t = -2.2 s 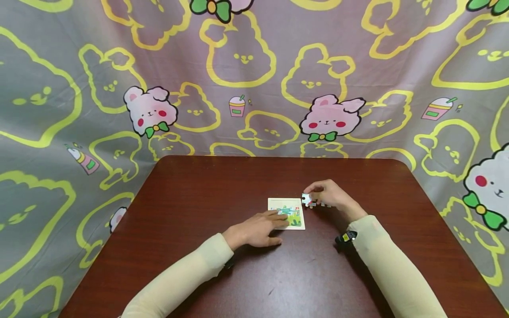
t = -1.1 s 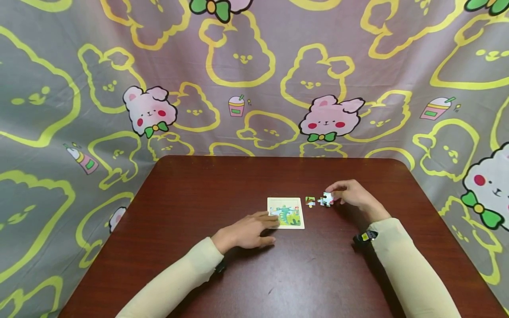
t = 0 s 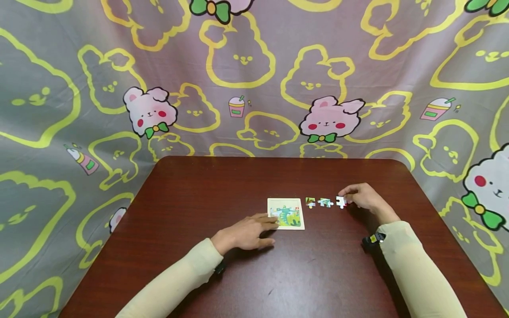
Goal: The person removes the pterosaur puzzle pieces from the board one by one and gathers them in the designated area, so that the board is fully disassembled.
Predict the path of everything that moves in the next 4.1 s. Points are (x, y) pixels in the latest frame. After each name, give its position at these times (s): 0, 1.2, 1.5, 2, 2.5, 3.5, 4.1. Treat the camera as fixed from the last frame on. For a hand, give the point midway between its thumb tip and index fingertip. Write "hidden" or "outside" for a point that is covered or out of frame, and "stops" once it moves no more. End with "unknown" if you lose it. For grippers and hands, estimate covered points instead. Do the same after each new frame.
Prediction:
right hand: (343, 197) (318, 194) (309, 196) (295, 199) (285, 203) (278, 209) (279, 209)

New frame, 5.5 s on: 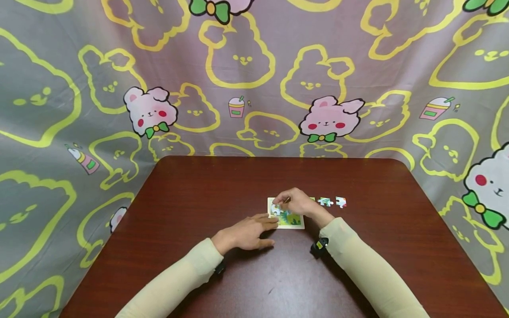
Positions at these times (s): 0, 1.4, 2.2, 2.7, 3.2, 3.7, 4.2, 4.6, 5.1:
pale blue puzzle piece: (276, 210) (308, 209) (313, 214) stops
right hand: (276, 207) (308, 205) (314, 211) (313, 209) (306, 206) (294, 206) (287, 206) stops

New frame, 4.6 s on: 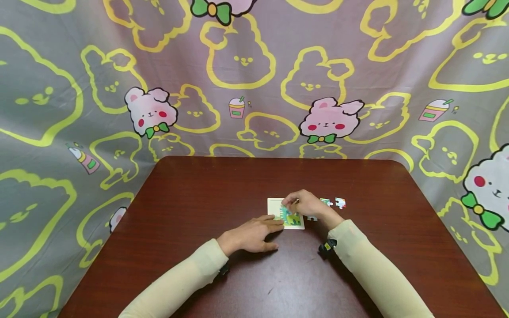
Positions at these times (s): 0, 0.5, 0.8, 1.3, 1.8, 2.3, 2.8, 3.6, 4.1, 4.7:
teal puzzle piece: (285, 213) (285, 213) (284, 213) (285, 213) (285, 212) (284, 212) (284, 211) (283, 212) (290, 210) (307, 209)
right hand: (286, 208) (284, 208) (284, 208) (284, 208) (285, 207) (285, 207) (285, 206) (284, 208) (292, 206) (308, 203)

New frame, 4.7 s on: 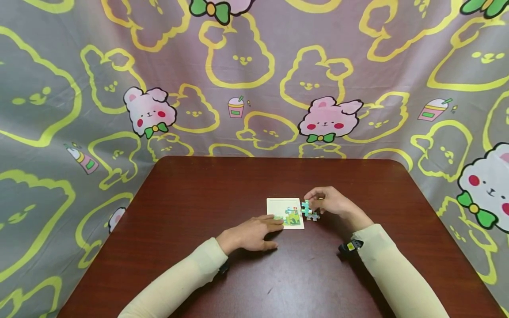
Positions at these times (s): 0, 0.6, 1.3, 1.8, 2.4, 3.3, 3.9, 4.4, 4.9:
teal puzzle piece: (306, 208) (320, 210) (328, 214) stops
right hand: (307, 202) (322, 206) (329, 209) (328, 206) (312, 206) (297, 206) stops

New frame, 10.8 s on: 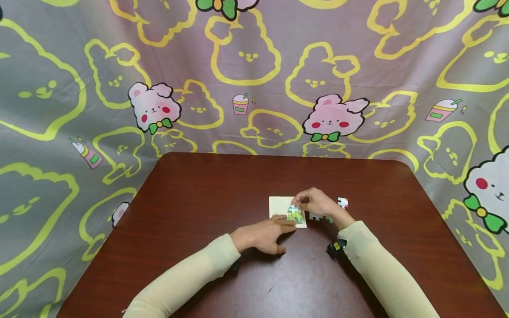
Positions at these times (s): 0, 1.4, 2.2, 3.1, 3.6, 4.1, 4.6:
blue and green puzzle piece: (293, 210) (293, 210) (294, 209) (295, 209) (296, 207) (305, 201) (310, 203)
right hand: (295, 207) (295, 208) (297, 208) (297, 207) (301, 203) (307, 199) (313, 201)

